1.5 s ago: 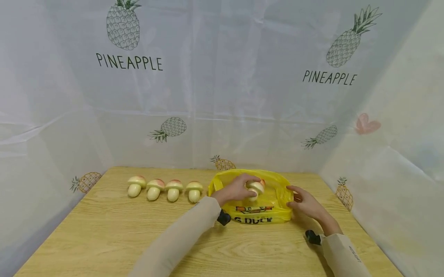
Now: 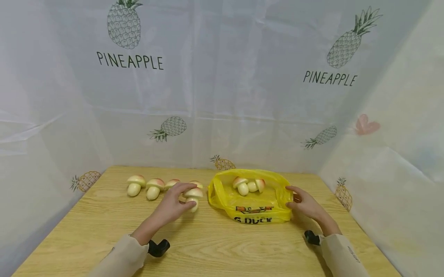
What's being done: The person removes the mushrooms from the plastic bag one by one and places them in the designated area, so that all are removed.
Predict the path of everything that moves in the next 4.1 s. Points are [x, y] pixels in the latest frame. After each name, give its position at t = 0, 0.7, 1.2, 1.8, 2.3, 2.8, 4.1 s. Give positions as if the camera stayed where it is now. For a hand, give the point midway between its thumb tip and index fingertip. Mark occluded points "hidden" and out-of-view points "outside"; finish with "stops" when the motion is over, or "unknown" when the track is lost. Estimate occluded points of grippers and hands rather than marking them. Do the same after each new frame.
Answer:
cream toy mushroom with reddish cap: [193, 199] [182, 204] [191, 208] [197, 210] [196, 209] [185, 207] [182, 205]
left hand: [196, 196] [186, 202] [186, 205] [201, 213] [198, 212] [187, 207] [186, 206]

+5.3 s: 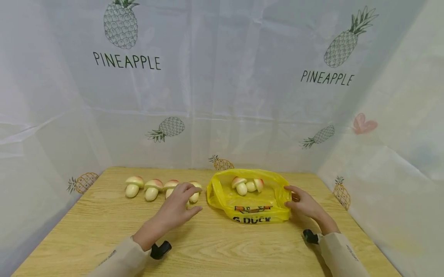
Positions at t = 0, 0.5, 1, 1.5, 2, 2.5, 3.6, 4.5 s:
cream toy mushroom with reddish cap: [239, 186] [239, 186] [239, 186] [241, 186] [243, 185] [245, 188] [247, 195] [247, 196]
left hand: [202, 203] [229, 199] [241, 194] [248, 185] [249, 186] [250, 189] [250, 194] [253, 199]

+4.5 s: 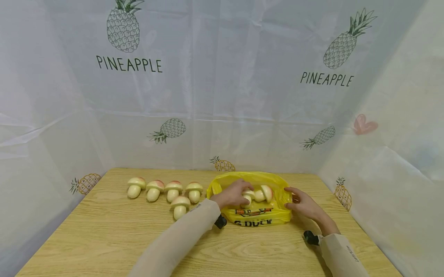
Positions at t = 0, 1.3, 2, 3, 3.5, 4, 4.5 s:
cream toy mushroom with reddish cap: [248, 196] [249, 194] [234, 200] [203, 197] [171, 191] [159, 200] [159, 206]
left hand: [254, 199] [256, 197] [241, 202] [205, 197] [173, 192] [162, 201] [161, 206]

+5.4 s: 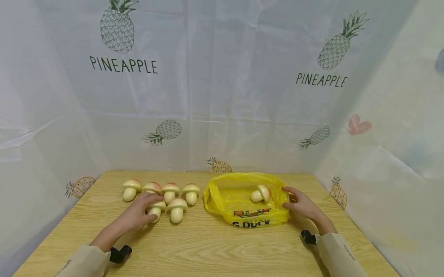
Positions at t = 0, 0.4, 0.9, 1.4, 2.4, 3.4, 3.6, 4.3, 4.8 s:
left hand: [159, 210] [159, 210] [158, 210] [156, 209] [178, 197] [242, 199] [250, 197] [269, 194] [272, 196]

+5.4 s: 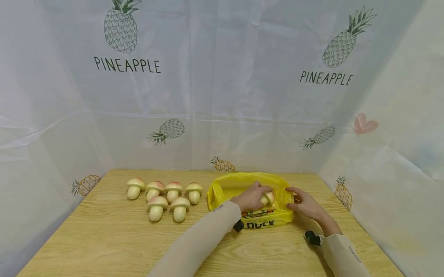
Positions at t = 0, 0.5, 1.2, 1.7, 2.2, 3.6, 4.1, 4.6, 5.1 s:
cream toy mushroom with reddish cap: [267, 199] [266, 198] [265, 196] [263, 192] [256, 195] [211, 208] [182, 203] [155, 196] [134, 195]
left hand: [272, 200] [270, 199] [269, 197] [267, 193] [260, 197] [212, 210] [181, 203] [153, 197] [132, 196]

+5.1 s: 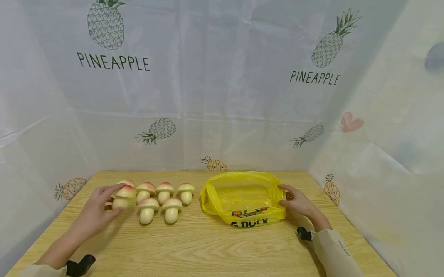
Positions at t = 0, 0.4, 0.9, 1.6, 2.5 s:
cream toy mushroom with reddish cap: [123, 198] [121, 204] [123, 208] stops
left hand: [121, 200] [118, 206] [120, 210] stops

